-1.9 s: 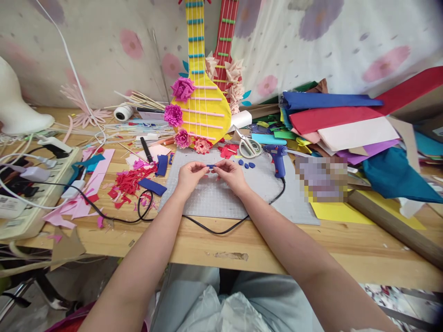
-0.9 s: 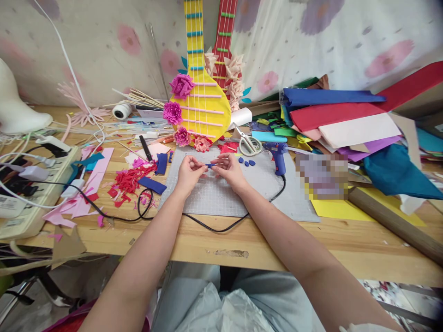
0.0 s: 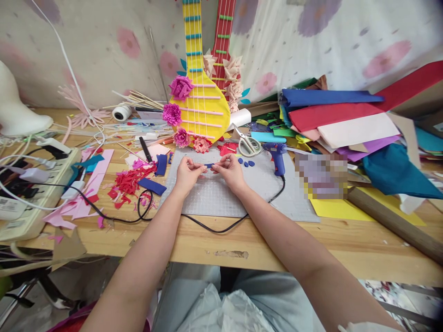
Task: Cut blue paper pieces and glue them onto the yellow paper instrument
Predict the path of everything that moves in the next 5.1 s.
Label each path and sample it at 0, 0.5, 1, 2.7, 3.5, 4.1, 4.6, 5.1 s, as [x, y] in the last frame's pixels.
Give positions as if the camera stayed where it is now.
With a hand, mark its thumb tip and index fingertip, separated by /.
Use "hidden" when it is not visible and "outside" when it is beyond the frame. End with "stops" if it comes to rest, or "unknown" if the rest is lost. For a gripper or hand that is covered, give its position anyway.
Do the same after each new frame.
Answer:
small blue paper piece: [209, 166] [209, 166] [208, 166] [200, 168] [205, 174] stops
white-handled scissors: [246, 142] [246, 142] [246, 142] hidden [234, 180] stops
left hand: [208, 166]/[192, 163] [208, 165]/[193, 162] [210, 166]/[193, 163] [200, 168]/[188, 162] [205, 173]/[195, 165] stops

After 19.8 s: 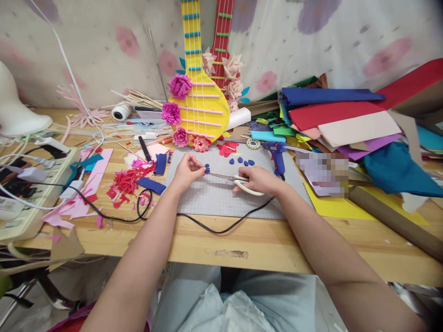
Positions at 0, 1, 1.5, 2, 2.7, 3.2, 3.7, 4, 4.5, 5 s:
small blue paper piece: [207, 169] [201, 164] [198, 166] [212, 172] [211, 165] [208, 160] [204, 160] [205, 162] [207, 166] [209, 165]
white-handled scissors: [236, 180] [256, 162] [254, 163] [262, 165] stops
blue hot glue gun: [277, 153] [277, 153] [277, 153] [277, 153] [277, 153] [277, 153] [277, 153] [277, 153] [288, 143] [242, 164]
left hand: [208, 169]/[194, 162] [201, 162]/[187, 160] [199, 165]/[189, 161] [211, 175]/[207, 168] [212, 168]/[201, 161] [207, 159]/[195, 160] [202, 160]/[190, 161] [203, 161]/[190, 160] [208, 165]/[193, 162] [208, 165]/[193, 162]
right hand: [233, 190]/[243, 183] [256, 169]/[265, 162] [254, 167]/[258, 162] [217, 171]/[212, 165] [216, 165]/[221, 158] [213, 162]/[223, 162] [220, 161]/[227, 161] [265, 163]/[277, 171] [277, 147]/[278, 151] [235, 173]/[239, 175]

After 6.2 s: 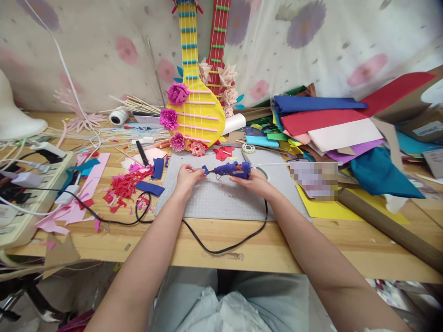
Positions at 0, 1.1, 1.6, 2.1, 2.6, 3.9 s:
small blue paper piece: [206, 170] [209, 173] [203, 168] [205, 169] [211, 173] [216, 175]
blue hot glue gun: [234, 170] [237, 167] [278, 156] stops
left hand: [204, 170]/[191, 166] [211, 174]/[196, 168] [201, 168]/[190, 166] [204, 170]/[194, 168] [211, 174]/[202, 171] [216, 177]/[206, 172]
right hand: [230, 178]/[229, 175] [231, 174]/[233, 175] [269, 159]/[274, 165] [267, 180]/[278, 179] [219, 171]/[219, 171] [216, 176]/[224, 171]

